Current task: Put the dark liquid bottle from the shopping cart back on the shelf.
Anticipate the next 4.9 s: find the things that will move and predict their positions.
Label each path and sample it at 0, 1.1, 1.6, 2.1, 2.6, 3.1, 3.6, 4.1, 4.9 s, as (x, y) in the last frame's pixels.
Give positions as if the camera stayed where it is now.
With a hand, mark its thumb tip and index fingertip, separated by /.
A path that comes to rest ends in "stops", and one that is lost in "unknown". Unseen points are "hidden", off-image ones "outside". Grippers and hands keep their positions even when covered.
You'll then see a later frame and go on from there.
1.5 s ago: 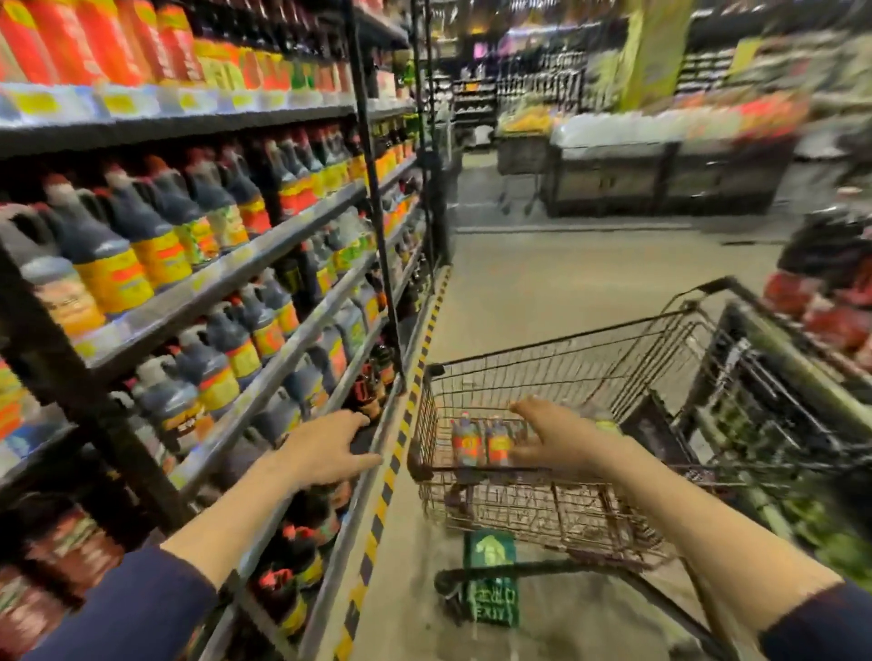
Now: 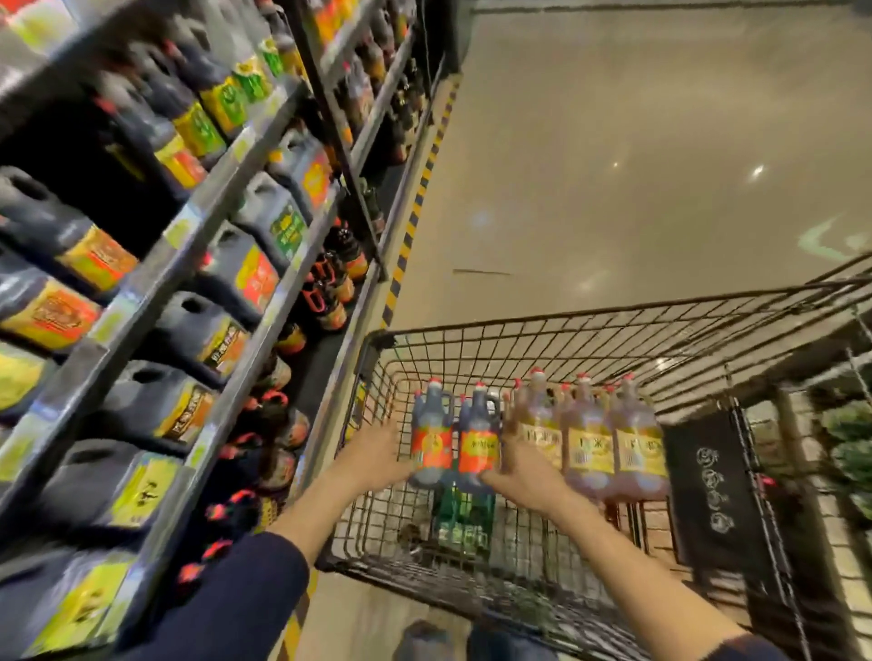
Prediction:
dark vinegar bottle with red cap: (432, 438) (431, 438) (412, 442) (411, 438) (411, 426) (339, 428) outside hidden hidden
dark vinegar bottle with red cap: (478, 442) (476, 436) (477, 437) (480, 441) (469, 426) (443, 400) (22, 627) hidden hidden
left hand: (424, 456)/(395, 422) (453, 450)/(418, 441) (436, 451)/(406, 447) (434, 447)/(405, 443) (436, 444)/(403, 428) (390, 453)/(324, 414) outside unknown
right hand: (482, 475)/(488, 467) (453, 455)/(488, 439) (445, 449)/(502, 436) (453, 447)/(499, 443) (439, 433)/(490, 422) (416, 426)/(456, 390) outside/(54, 566) unknown

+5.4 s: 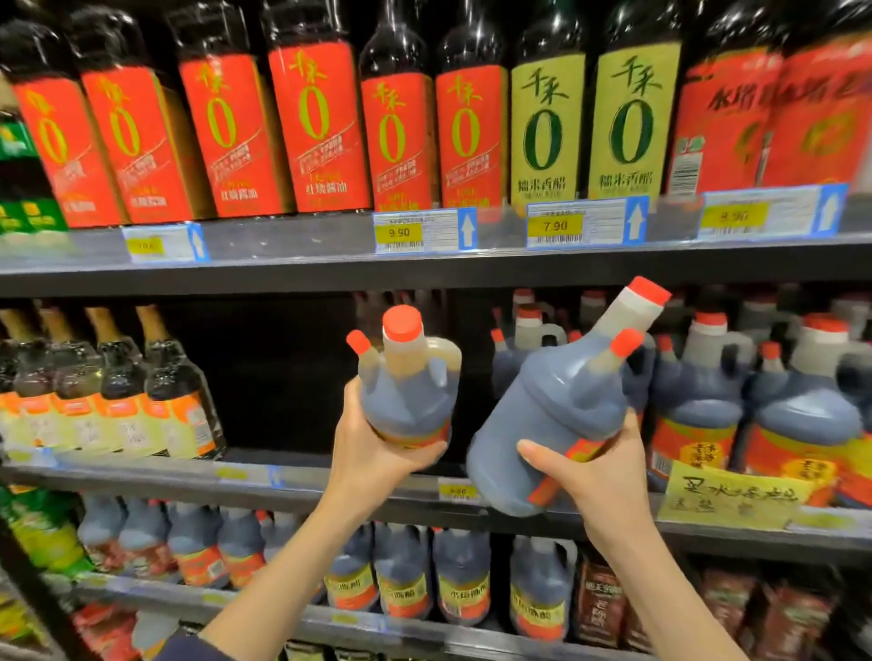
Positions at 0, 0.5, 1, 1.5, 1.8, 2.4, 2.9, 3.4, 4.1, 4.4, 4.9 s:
dark vinegar bottle with red cap: (407, 391) (444, 394) (449, 383) (461, 373) (463, 373) (466, 371) (456, 367) (447, 352) stops
dark vinegar bottle with red cap: (556, 413) (527, 403) (492, 400) (482, 392) (480, 396) (473, 392) (472, 395) (425, 393) (435, 399) (430, 394) (419, 389)
left hand: (445, 436)/(388, 375) (455, 441)/(425, 368) (457, 424)/(447, 379) (471, 408)/(453, 356) (453, 358)/(450, 343) (453, 353)/(450, 341) (452, 346)/(441, 326) (435, 417)/(455, 379) (425, 421)/(437, 392) (420, 410)/(437, 386) (424, 392)/(426, 368)
right hand: (518, 449)/(574, 393) (500, 434)/(563, 390) (475, 431)/(545, 400) (467, 424)/(541, 392) (463, 426)/(534, 395) (455, 424)/(529, 393) (455, 427)/(522, 392) (420, 435)/(473, 387) (421, 434)/(479, 403) (431, 427)/(475, 405) (425, 436)/(464, 414)

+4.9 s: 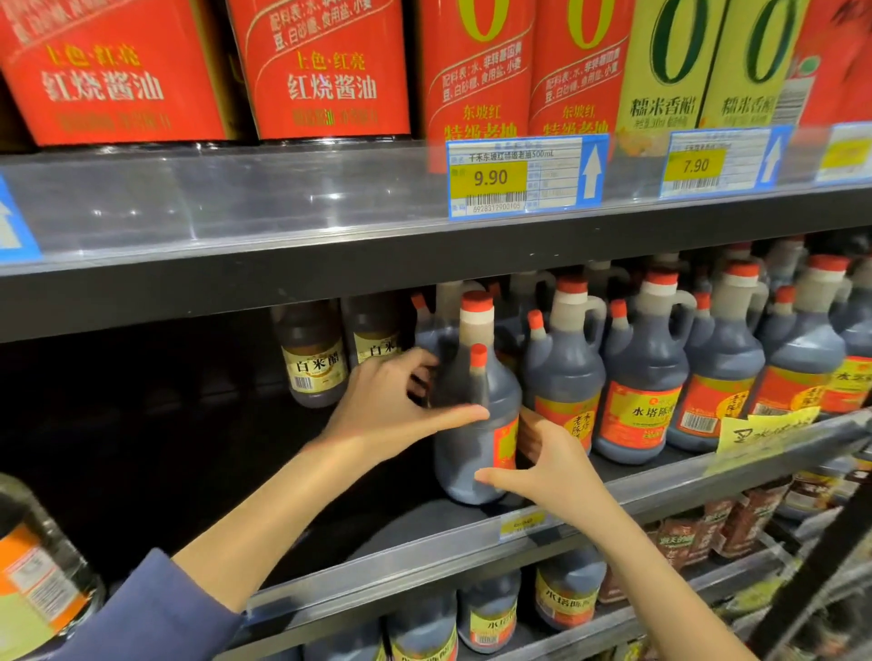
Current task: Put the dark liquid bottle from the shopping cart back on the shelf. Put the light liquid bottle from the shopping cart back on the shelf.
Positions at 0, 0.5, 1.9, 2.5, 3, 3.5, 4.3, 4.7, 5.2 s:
dark vinegar bottle with red cap: (477, 412) (486, 407) (484, 404) (489, 409) (509, 421) (509, 421) hidden hidden hidden
left hand: (486, 414)/(447, 376) (492, 399)/(461, 388) (490, 471)/(456, 415) (490, 485)/(440, 424) (551, 620)/(526, 558) outside outside unknown
right hand: (469, 466)/(489, 420) (470, 465)/(511, 436) (469, 464)/(517, 452) (503, 469)/(536, 428) outside/(756, 571) outside unknown

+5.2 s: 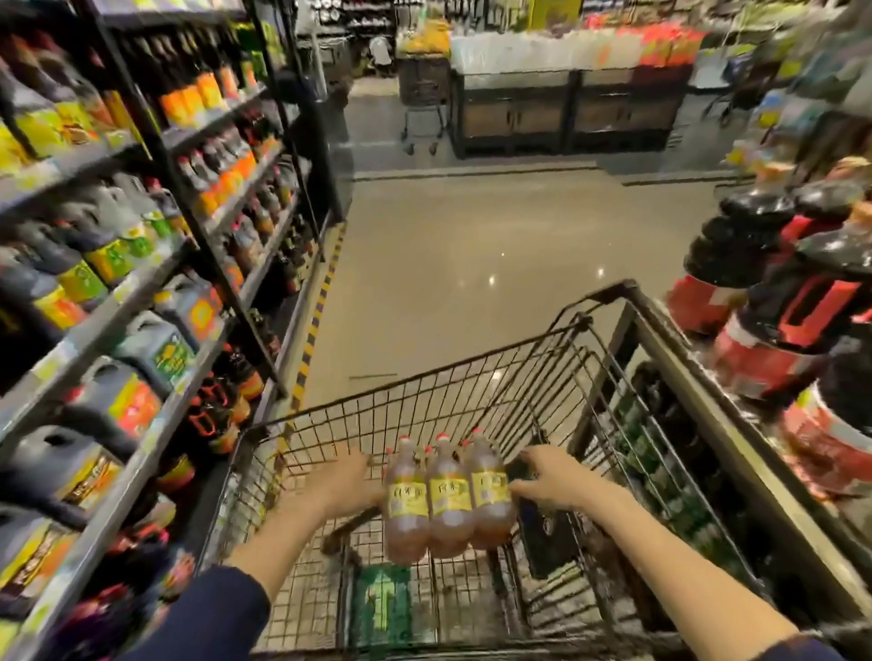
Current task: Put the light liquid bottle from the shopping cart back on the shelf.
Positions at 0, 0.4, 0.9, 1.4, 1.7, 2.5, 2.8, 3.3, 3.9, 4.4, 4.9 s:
light rice vinegar bottle with yellow label: (407, 495) (407, 495) (407, 491) (405, 503) (387, 508) (360, 508) (352, 504) (297, 505) outside hidden hidden
light rice vinegar bottle with yellow label: (450, 491) (450, 491) (450, 491) (447, 488) (451, 489) (448, 487) (437, 483) (409, 458) (76, 620) hidden hidden
left hand: (399, 487)/(372, 464) (411, 493)/(399, 490) (426, 501)/(403, 502) (427, 499)/(396, 507) (405, 508)/(383, 506) (379, 501)/(356, 511) (374, 505)/(352, 505) (335, 515)/(301, 512) outside unknown
right hand: (505, 482)/(512, 463) (478, 484)/(483, 475) (451, 488)/(465, 486) (429, 498)/(456, 494) (423, 498)/(468, 486) (416, 492)/(452, 501) (410, 493)/(435, 498) (388, 481)/(414, 461) outside/(80, 613) unknown

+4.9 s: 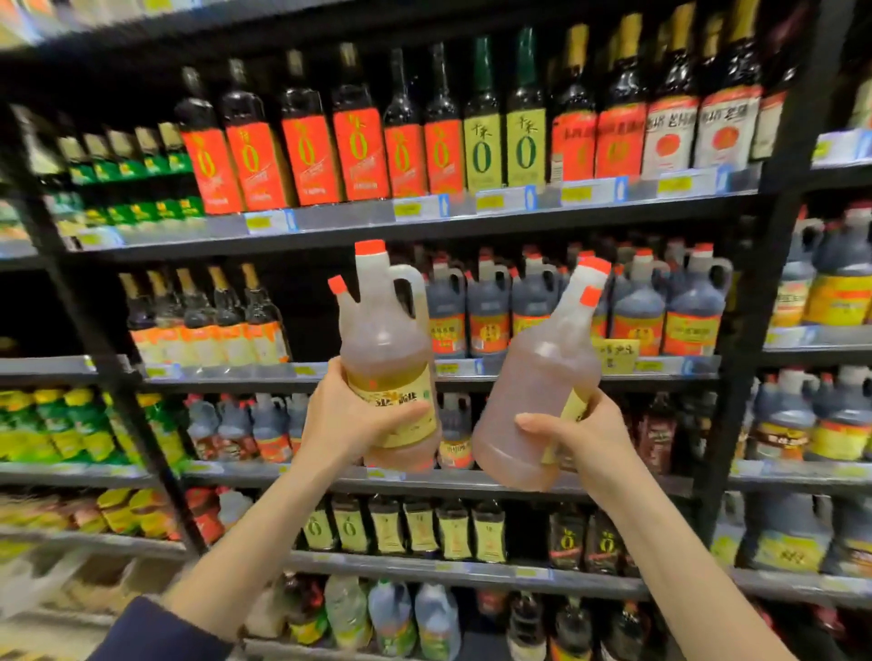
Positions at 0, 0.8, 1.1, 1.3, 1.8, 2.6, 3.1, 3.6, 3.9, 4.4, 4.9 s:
light rice vinegar bottle with yellow label: (388, 369) (370, 299) (377, 299) (384, 303) (396, 309) (401, 303) (399, 301) (398, 300) (376, 280) stops
light rice vinegar bottle with yellow label: (542, 387) (462, 312) (456, 311) (450, 309) (444, 315) (438, 314) (430, 315) (423, 315) (418, 315) (394, 307) (398, 321)
left hand: (430, 406)/(370, 358) (397, 329)/(356, 290) (396, 326)/(368, 288) (398, 334)/(376, 297) (409, 335)/(399, 305) (413, 321)/(409, 300) (403, 298)/(406, 288) (406, 290)/(410, 287) (393, 303)/(395, 288) (384, 322)/(392, 296) (387, 342)/(397, 309)
right hand: (520, 428)/(538, 383) (448, 326)/(459, 307) (433, 327)/(454, 313) (428, 325)/(452, 307) (416, 327)/(454, 310) (409, 327)/(450, 313) (401, 330)/(441, 314) (397, 330)/(435, 314) (391, 331)/(432, 314) (374, 332)/(409, 309) (380, 343)/(409, 322)

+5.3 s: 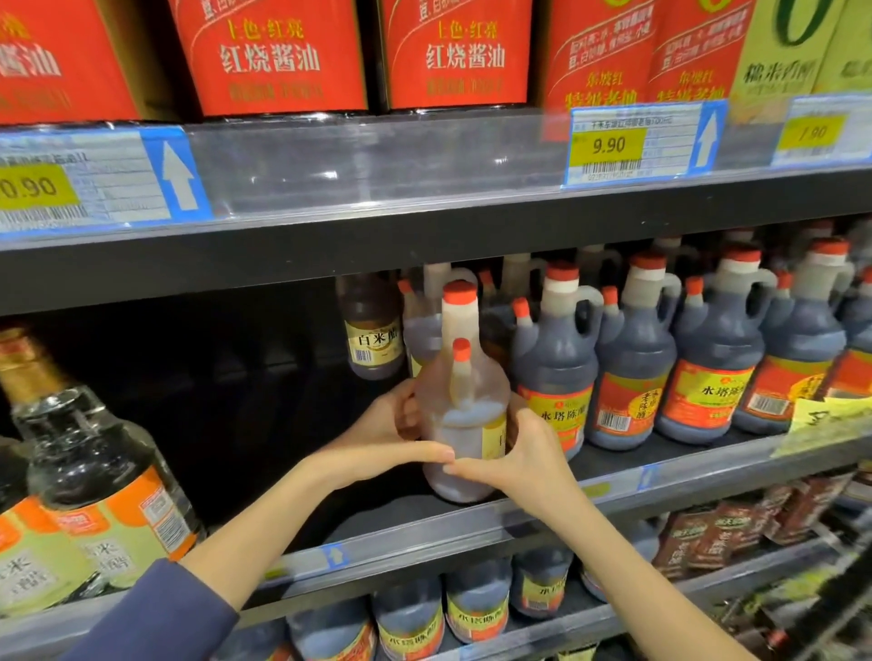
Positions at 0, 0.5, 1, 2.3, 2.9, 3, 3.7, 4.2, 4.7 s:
light rice vinegar bottle with yellow label: (462, 406) (464, 406) (469, 396) (466, 388) (468, 391) (469, 393) (469, 393) hidden hidden
left hand: (451, 457)/(450, 386) (490, 413)/(432, 367) (454, 398)/(456, 365) (464, 455)/(440, 391) (466, 466)/(426, 425) (469, 479)/(443, 433) outside outside outside
right hand: (446, 461)/(486, 409) (476, 474)/(485, 415) (463, 460)/(499, 445) (473, 468)/(500, 456) (501, 493)/(500, 428) (546, 522)/(533, 433) outside unknown

